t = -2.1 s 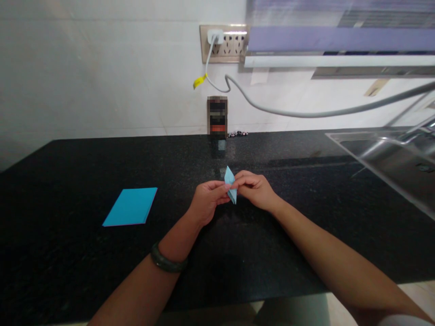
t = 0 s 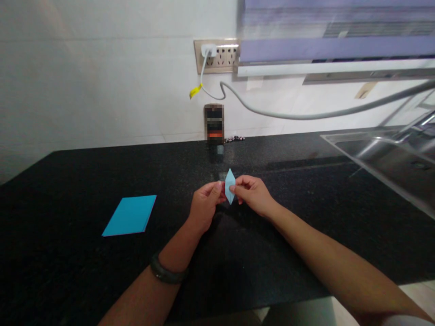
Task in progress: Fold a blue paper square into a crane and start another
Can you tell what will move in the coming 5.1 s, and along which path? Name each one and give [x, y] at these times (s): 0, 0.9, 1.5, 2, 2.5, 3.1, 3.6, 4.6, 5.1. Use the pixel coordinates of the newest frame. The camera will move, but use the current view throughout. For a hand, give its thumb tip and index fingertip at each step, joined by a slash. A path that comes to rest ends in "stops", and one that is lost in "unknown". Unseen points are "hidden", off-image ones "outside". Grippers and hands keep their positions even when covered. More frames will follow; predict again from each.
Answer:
folded blue paper crane: [230, 186] [230, 195] [227, 194] [228, 192] [230, 191] [226, 185] [225, 184] [227, 186] [230, 182]
left hand: [224, 184]/[227, 186] [223, 185]/[227, 187] [228, 188]/[227, 190] [230, 190]/[231, 190] [228, 191]/[228, 203] [225, 186]/[226, 190] [226, 187]/[226, 189] [228, 187]/[227, 192] [229, 192]/[230, 189]
right hand: [228, 189]/[234, 190] [234, 193]/[232, 194] [227, 192]/[229, 190] [231, 188]/[233, 191] [231, 185]/[236, 192] [226, 193]/[233, 198] [227, 191]/[233, 199] [227, 192]/[230, 193] [234, 187]/[233, 191]

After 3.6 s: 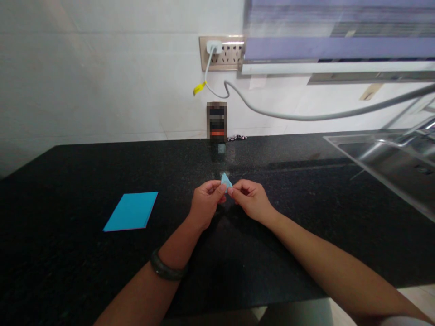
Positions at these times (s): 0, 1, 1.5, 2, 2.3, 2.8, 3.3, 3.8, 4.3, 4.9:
right hand: [228, 190]/[234, 198] [228, 191]/[231, 192] [235, 186]/[234, 190] [236, 191]/[230, 190] [237, 190]/[229, 182] [233, 188]/[231, 186] [228, 191]/[231, 190] [229, 189]/[230, 192] [226, 194]/[233, 196] [227, 201]/[236, 205]

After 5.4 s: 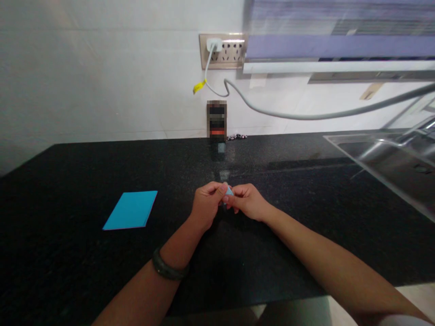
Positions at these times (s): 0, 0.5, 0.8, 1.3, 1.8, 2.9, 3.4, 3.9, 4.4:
folded blue paper crane: [228, 192] [229, 185] [231, 182] [228, 184] [227, 185] [227, 188] [226, 186] [228, 187] [235, 180]
left hand: [228, 184]/[231, 191] [233, 192]/[234, 190] [232, 190]/[230, 193] [233, 190]/[230, 193] [232, 191]/[229, 192] [230, 188]/[231, 189] [229, 187]/[229, 186] [226, 189]/[227, 194] [229, 186]/[227, 181]
right hand: [221, 199]/[229, 207] [231, 185]/[234, 197] [232, 184]/[234, 188] [232, 186]/[230, 176] [230, 188]/[232, 185] [233, 195]/[225, 199] [227, 192]/[228, 187] [227, 193]/[233, 194] [234, 184]/[240, 189]

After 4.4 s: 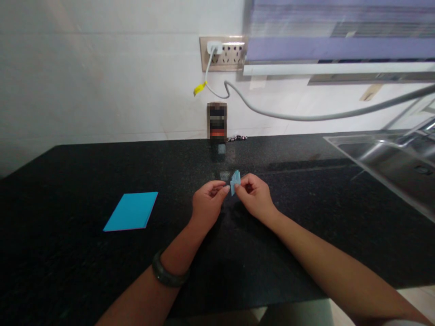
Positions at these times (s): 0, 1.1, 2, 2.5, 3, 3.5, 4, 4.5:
folded blue paper crane: [235, 182] [225, 185] [225, 184] [229, 185] [226, 189] stops
left hand: [230, 188]/[227, 183] [229, 189]/[229, 193] [228, 189]/[228, 193] [232, 192]/[232, 195] [232, 193]/[231, 194] [229, 192]/[230, 196] [230, 192]/[230, 196] [228, 191]/[229, 200]
right hand: [235, 186]/[240, 191] [232, 188]/[225, 184] [231, 191]/[223, 179] [231, 189]/[231, 186] [233, 196]/[228, 198] [234, 197]/[228, 200] [230, 193]/[232, 194] [229, 193]/[233, 196]

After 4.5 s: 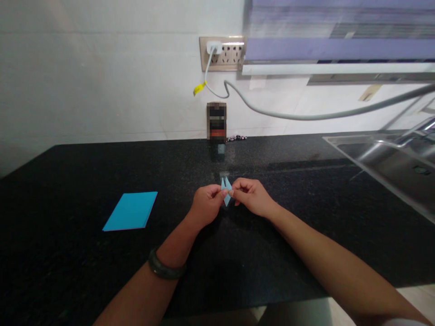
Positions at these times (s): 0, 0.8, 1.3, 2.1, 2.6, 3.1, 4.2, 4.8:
folded blue paper crane: [226, 190] [227, 188] [227, 188] [227, 188] [227, 192] [227, 194] [226, 201] [225, 203]
left hand: [228, 190]/[228, 199] [229, 189]/[227, 190] [228, 188]/[227, 188] [229, 188]/[223, 183] [229, 188]/[231, 191] [230, 189]/[230, 195] stops
right hand: [228, 193]/[233, 195] [227, 191]/[231, 192] [229, 188]/[234, 193] [230, 192]/[233, 197] [230, 190]/[229, 184] [231, 191]/[229, 180] [231, 196]/[233, 194] [232, 198]/[232, 196]

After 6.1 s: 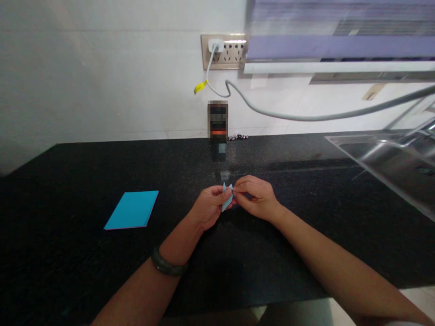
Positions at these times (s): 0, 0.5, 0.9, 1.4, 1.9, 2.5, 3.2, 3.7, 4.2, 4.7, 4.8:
folded blue paper crane: [227, 197] [227, 195] [226, 193] [226, 193] [223, 189] [228, 192] [231, 192] [233, 191] stops
left hand: [236, 192]/[233, 192] [233, 190]/[231, 192] [232, 190]/[231, 192] [232, 189]/[230, 192] [230, 186]/[226, 191] [234, 188]/[231, 191] [236, 191]/[232, 190] [232, 191]/[224, 180] [230, 188]/[227, 193] stops
right hand: [236, 194]/[234, 197] [236, 195]/[230, 196] [236, 194]/[230, 196] [236, 193]/[232, 195] [239, 191]/[235, 191] [234, 187]/[234, 193] [233, 187]/[236, 194] [231, 184]/[235, 188] [235, 180]/[239, 188] stops

